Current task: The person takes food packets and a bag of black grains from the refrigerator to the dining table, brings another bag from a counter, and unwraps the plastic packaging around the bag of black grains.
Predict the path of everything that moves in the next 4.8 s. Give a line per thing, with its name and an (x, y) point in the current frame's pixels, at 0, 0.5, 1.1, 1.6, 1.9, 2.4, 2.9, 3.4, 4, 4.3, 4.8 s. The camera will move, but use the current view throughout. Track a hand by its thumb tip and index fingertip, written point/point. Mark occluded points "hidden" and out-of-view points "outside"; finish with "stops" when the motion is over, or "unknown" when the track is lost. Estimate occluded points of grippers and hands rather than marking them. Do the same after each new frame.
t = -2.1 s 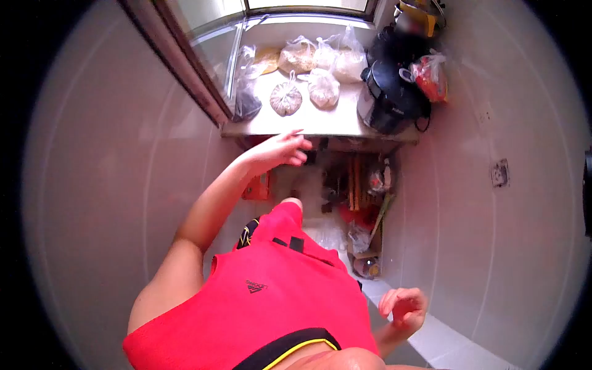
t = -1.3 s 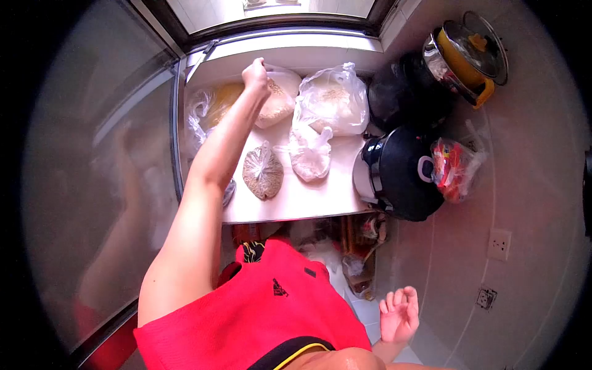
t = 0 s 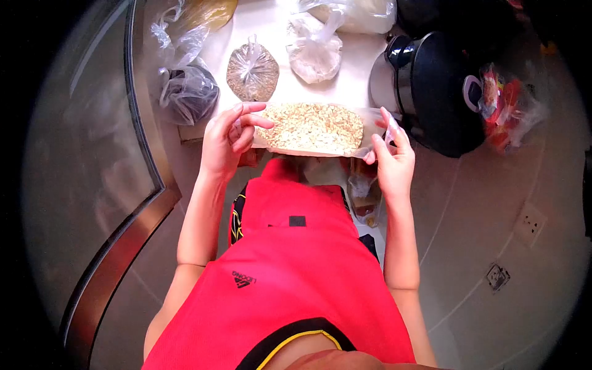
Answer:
clear plastic bag of oats: (310, 129) (261, 41) (217, 45) (251, 44) (282, 48) outside (220, 3) (248, 53) (240, 37) (235, 32) (253, 54)
left hand: (237, 105)/(262, 106) (230, 108)/(255, 104) (221, 103)/(234, 88) (245, 116)/(223, 86) (254, 114)/(241, 90) (270, 108)/(255, 77) (258, 111)/(240, 80) (293, 122)/(284, 82) (266, 112)/(251, 79) (259, 111)/(244, 79) (271, 117)/(266, 92)
right hand: (375, 137)/(381, 112) (364, 127)/(366, 91) (333, 124)/(355, 76) (334, 126)/(356, 80) (339, 128)/(360, 82) (356, 129)/(381, 87) (336, 127)/(358, 81) (336, 131)/(361, 87) (312, 142)/(327, 97) (332, 134)/(352, 87) (350, 117)/(350, 94)

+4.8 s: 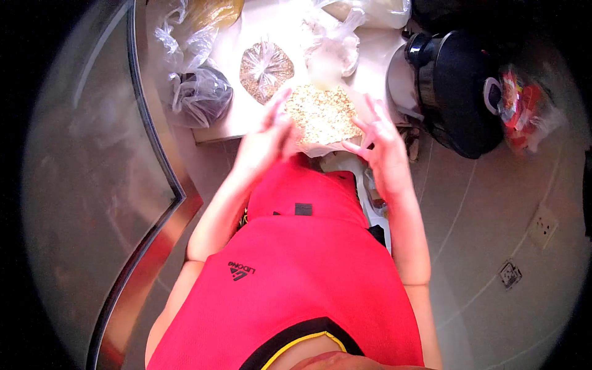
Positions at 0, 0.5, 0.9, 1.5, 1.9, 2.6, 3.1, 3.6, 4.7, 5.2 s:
clear plastic bag of oats: (320, 116) (303, 140) outside (361, 5) outside hidden hidden hidden hidden hidden
left hand: (293, 123)/(285, 95) outside/(259, 9) unknown
right hand: (375, 124)/(373, 98) (394, 163)/(397, 133) (422, 193)/(422, 182) (430, 265)/(434, 258) outside outside (304, 367)/(304, 366) outside (411, 342)/(411, 341) (414, 342)/(413, 342)

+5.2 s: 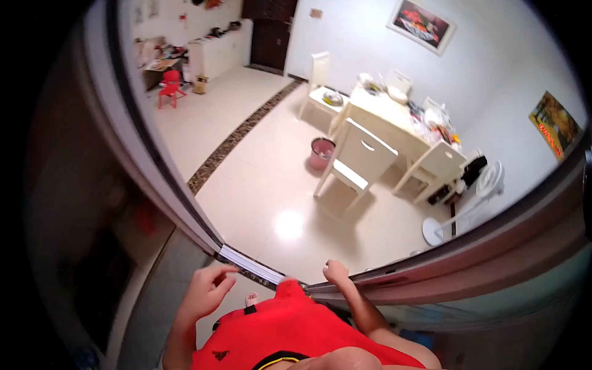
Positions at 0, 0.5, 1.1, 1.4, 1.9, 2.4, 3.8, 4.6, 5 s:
pair of orange and red sauce packets: hidden hidden hidden (527, 260) (527, 260) (527, 260) (529, 265) (541, 251) (529, 236)
left hand: (232, 280)/(235, 271) (316, 154)/(320, 156) (393, 145)/(395, 151) (425, 147)/(426, 152) (468, 175)/(467, 179) (488, 195)/(487, 200) (529, 251)/(534, 260) (541, 240)/(543, 244) (539, 226)/(541, 228)
right hand: (327, 267)/(330, 264) (342, 255)/(339, 260) (382, 214)/(384, 221) (408, 214)/(410, 223) (455, 224)/(454, 231) (479, 227)/(478, 232) (500, 246)/(496, 254) (522, 240)/(518, 240) (534, 240)/(530, 239)

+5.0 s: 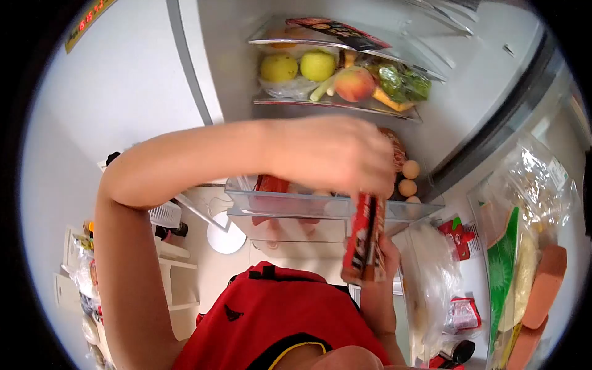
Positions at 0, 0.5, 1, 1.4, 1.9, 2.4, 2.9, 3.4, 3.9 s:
pair of orange and red sauce packets: (364, 239) (381, 261) (380, 259) (376, 256) (361, 243) (302, 255) (122, 286) (102, 268) (120, 257)
large red food packet: (271, 190) (273, 175) (274, 161) (283, 164) (342, 146) (219, 295) (120, 308) (104, 281) (121, 267)
left hand: (358, 194)/(374, 184) (285, 158)/(284, 158) (276, 144)/(274, 140) (281, 135)/(281, 133) (292, 181)/(297, 153) (215, 314)/(219, 291) (122, 321)/(115, 313) (96, 284)/(97, 288) (120, 272)/(120, 275)
right hand: (396, 233)/(363, 212) (385, 277)/(389, 254) (385, 276)/(386, 252) (381, 271)/(383, 249) (359, 267)/(364, 240) (276, 274)/(276, 248) (122, 313)/(122, 305) (98, 281)/(102, 281) (114, 268)/(117, 269)

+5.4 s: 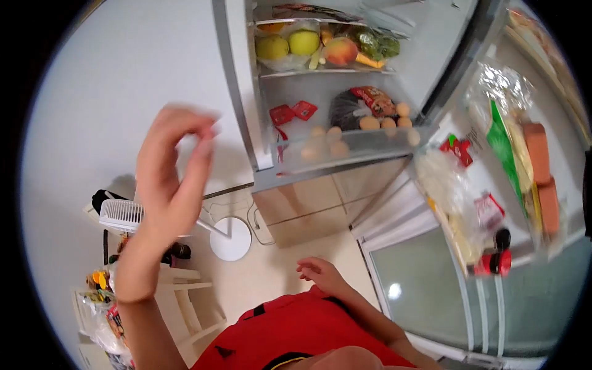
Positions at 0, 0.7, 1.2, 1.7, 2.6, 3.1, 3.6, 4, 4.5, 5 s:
pair of small red sauce tubs: (293, 113) (290, 116) (298, 113) (316, 99) (223, 201) (231, 186) (230, 200) (226, 203) (224, 207) (228, 208)
single orange and red sauce packet: (373, 100) (373, 100) (373, 100) (373, 100) (373, 100) (373, 100) (373, 100) (375, 106) (376, 99) (354, 81)
left hand: (207, 145)/(211, 125) (280, 126)/(277, 124) (309, 121)/(301, 119) (328, 102)/(317, 91) (224, 209)/(240, 172) (229, 198)/(257, 164) (230, 208)/(252, 171) (229, 213)/(247, 176) (219, 214)/(241, 184) (224, 214)/(246, 183)
right hand: (304, 270)/(298, 264) (376, 216)/(370, 213) (375, 208)/(369, 205) (369, 197)/(361, 195) (374, 92)/(371, 86) (372, 65)/(375, 66) (386, 53)/(393, 56) (359, 103)/(370, 96) (368, 94)/(371, 97) (354, 83)/(357, 81)

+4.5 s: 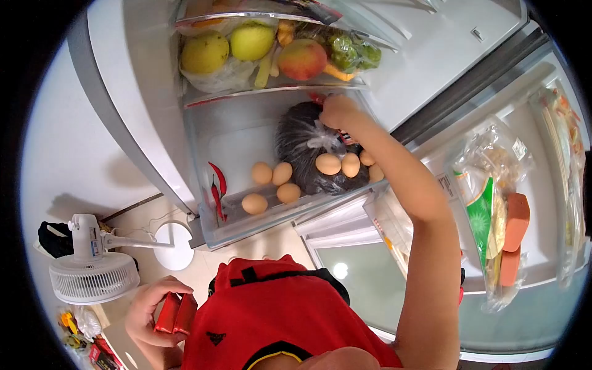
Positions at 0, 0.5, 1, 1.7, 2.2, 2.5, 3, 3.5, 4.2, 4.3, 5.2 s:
pair of small red sauce tubs: (176, 314) (179, 309) (192, 316) outside outside hidden outside outside outside outside hidden
single orange and red sauce packet: (337, 120) (314, 99) (333, 98) (203, 343) outside (110, 356) (105, 357) (104, 356) (104, 356) (104, 356) hidden
left hand: (181, 341)/(187, 295) (183, 331)/(193, 290) (201, 340)/(210, 296) outside outside unknown
right hand: (328, 114)/(331, 116) (314, 104)/(318, 99) (345, 97)/(340, 85) (201, 342)/(197, 338) outside (109, 359)/(104, 354) (105, 357)/(104, 354) (102, 339)/(99, 336) (103, 343)/(97, 340) (102, 345)/(95, 342) (219, 356)/(212, 349)

